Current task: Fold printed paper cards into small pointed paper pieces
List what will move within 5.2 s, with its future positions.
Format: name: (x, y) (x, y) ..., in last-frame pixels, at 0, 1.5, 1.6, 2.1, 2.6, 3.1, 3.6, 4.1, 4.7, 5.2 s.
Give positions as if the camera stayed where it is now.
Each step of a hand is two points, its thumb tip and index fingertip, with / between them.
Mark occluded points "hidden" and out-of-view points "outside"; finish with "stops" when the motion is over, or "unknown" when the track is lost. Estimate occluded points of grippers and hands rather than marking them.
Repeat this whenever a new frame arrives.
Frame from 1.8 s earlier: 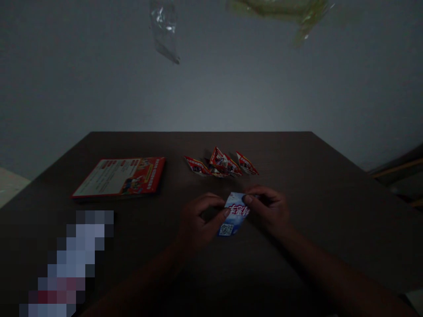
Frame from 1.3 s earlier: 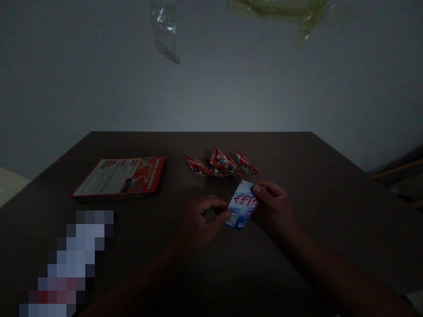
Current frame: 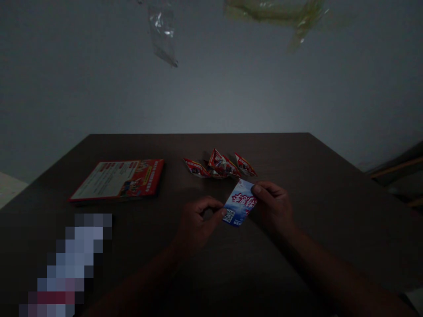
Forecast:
blue and red printed paper card: (239, 203) (236, 211) (232, 215) (225, 217) (222, 221) (223, 221) (220, 218) (221, 218) (218, 214) (215, 209)
left hand: (225, 211)/(225, 210) (230, 218)/(227, 212) (230, 219)/(228, 213) (225, 212)/(227, 211) (222, 208)/(224, 210) (223, 206)/(223, 209) (220, 203)/(220, 206) (222, 203)/(221, 205) (216, 198)/(215, 197) (212, 194)/(212, 192)
right hand: (254, 188)/(254, 187) (244, 208)/(254, 198) (238, 217)/(246, 207) (238, 211)/(245, 200) (239, 207)/(261, 206) (237, 207)/(237, 203) (232, 208)/(228, 204) (232, 207)/(232, 211) (228, 208)/(226, 211) (228, 208)/(227, 214)

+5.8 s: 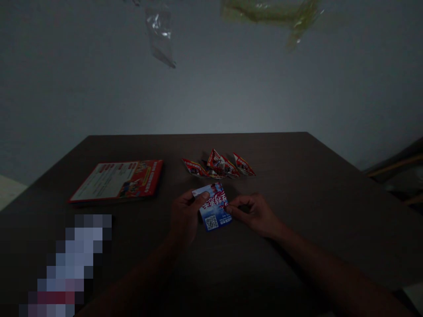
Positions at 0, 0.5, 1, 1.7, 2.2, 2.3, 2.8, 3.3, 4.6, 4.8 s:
blue and red printed paper card: (213, 206) (212, 207) (211, 206) (210, 202) (218, 200) (220, 200) (232, 202) (235, 202) (227, 206) (223, 206)
left hand: (209, 194)/(209, 192) (208, 194)/(207, 191) (206, 193)/(206, 191) (203, 190)/(203, 190) (205, 192)/(205, 195) (207, 194)/(206, 197) (220, 206)/(218, 212) (230, 222)/(224, 188) (216, 204)/(213, 207) (217, 205)/(214, 207)
right hand: (227, 211)/(226, 215) (226, 214)/(227, 219) (227, 217)/(228, 222) (231, 213)/(232, 219) (238, 198)/(239, 204) (240, 194)/(241, 201) (247, 183)/(248, 191) (246, 183)/(249, 192) (245, 196)/(244, 186) (229, 241)/(223, 220)

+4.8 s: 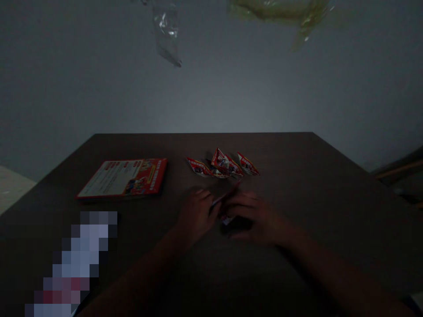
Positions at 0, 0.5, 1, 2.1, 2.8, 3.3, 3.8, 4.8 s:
blue and red printed paper card: (226, 204) (225, 196) (225, 197) (229, 192) (230, 191) (230, 192) (230, 190) (230, 188)
left hand: (220, 204)/(217, 205) (216, 198)/(210, 207) (217, 209)/(218, 206) (219, 208)/(222, 207) (239, 230)/(235, 207) (240, 230)/(235, 207) (240, 229)/(231, 206) (241, 226)/(227, 200)
right hand: (232, 239)/(226, 218) (232, 219)/(222, 211) (231, 217)/(225, 214) (234, 201)/(240, 211) (235, 198)/(237, 206) (236, 199)/(237, 205) (236, 197)/(238, 204) (236, 195)/(239, 201)

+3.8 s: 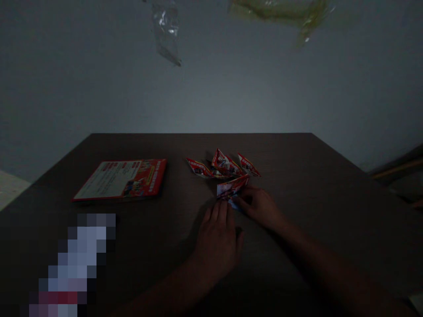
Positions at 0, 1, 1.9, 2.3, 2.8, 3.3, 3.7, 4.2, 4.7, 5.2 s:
left hand: (241, 231)/(232, 207) (242, 228)/(228, 201) (244, 231)/(230, 205) (244, 230)/(227, 204) (244, 229)/(226, 203) (244, 227)/(226, 202) (241, 227)/(227, 203) (241, 226)/(227, 202) (240, 225)/(224, 202) (239, 223)/(224, 204)

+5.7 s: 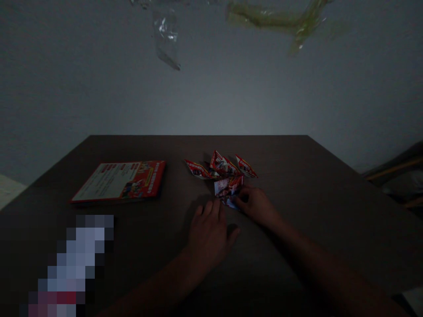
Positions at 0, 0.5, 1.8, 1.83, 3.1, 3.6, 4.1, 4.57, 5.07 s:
blue and red printed paper card: (228, 190) (228, 190) (229, 192) (229, 192) (231, 194) (233, 195) (234, 201) (240, 214) (235, 212)
left hand: (238, 226)/(226, 205) (237, 225)/(226, 207) (235, 226)/(228, 211) (235, 225)/(227, 212) (243, 234)/(237, 209) (238, 227)/(236, 211) (216, 199)/(206, 186) (221, 206)/(225, 203) (218, 216)/(225, 212)
right hand: (235, 198)/(238, 203) (235, 197)/(238, 203) (233, 203)/(240, 204) (233, 204)/(240, 204) (246, 214)/(251, 209) (243, 197)/(241, 189) (249, 198)/(246, 197) (248, 206)/(241, 199) (244, 218)/(235, 212)

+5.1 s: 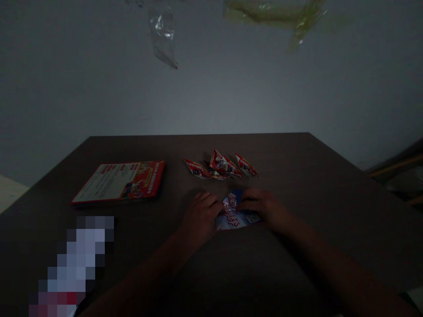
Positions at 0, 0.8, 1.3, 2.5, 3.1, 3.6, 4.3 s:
blue and red printed paper card: (235, 211) (231, 203) (234, 209) (233, 213) (231, 209) (229, 215) (234, 218)
left hand: (218, 216)/(225, 212) (222, 213)/(219, 212) (218, 224)/(227, 212) (223, 227)/(225, 226) (217, 222)/(219, 214) (217, 223)/(219, 222) (236, 248)/(232, 218)
right hand: (244, 217)/(236, 211) (242, 213)/(237, 213) (245, 227)/(237, 214) (231, 231)/(224, 226) (230, 226)/(220, 217) (228, 216)/(226, 204) (237, 204)/(230, 188)

